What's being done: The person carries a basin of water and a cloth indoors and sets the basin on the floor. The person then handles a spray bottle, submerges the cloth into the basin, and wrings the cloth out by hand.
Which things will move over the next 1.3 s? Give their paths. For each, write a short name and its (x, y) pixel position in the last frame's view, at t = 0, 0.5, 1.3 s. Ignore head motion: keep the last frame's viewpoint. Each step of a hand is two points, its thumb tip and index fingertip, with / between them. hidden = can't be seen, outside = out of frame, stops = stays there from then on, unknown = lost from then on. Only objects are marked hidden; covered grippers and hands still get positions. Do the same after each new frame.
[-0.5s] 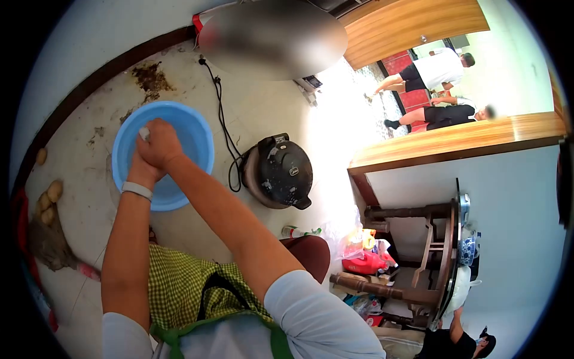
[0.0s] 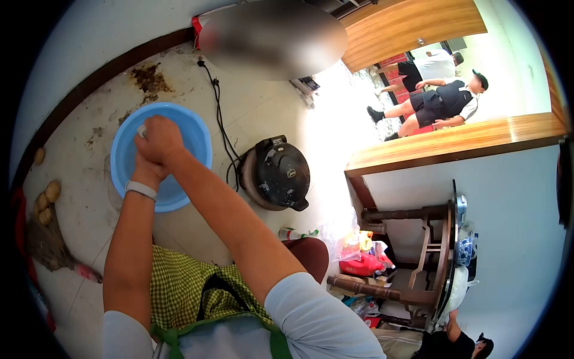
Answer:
light gray cloth: (143, 133) (150, 131) (174, 142)
right hand: (139, 135)/(149, 132) (143, 131)/(155, 120) (205, 138)/(200, 132)

